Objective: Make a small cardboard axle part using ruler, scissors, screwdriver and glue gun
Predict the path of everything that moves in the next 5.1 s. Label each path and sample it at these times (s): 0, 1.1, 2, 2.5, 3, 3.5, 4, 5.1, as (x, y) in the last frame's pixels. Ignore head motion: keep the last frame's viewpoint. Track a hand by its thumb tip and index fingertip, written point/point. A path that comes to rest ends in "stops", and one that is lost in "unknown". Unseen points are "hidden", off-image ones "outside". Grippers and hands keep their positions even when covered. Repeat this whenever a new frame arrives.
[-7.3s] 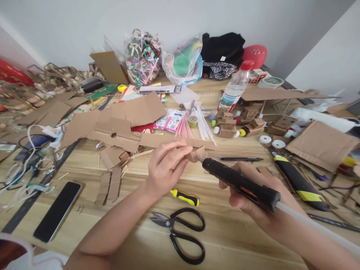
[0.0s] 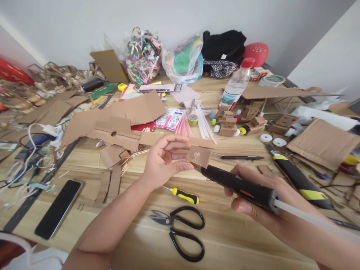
black hot glue gun: (240, 187) (244, 186) (245, 186) (244, 187) (240, 172) (238, 160) (238, 161) (208, 161)
small cardboard axle bracket: (198, 156) (198, 156) (199, 157) (198, 155) (184, 145) (198, 155) (200, 158) (193, 167)
left hand: (196, 170)/(185, 142) (196, 169)/(184, 142) (197, 170)/(184, 143) (196, 168)/(183, 142) (183, 146)/(176, 133) (198, 159)/(191, 149) (201, 164)/(191, 150) (184, 169)/(189, 161)

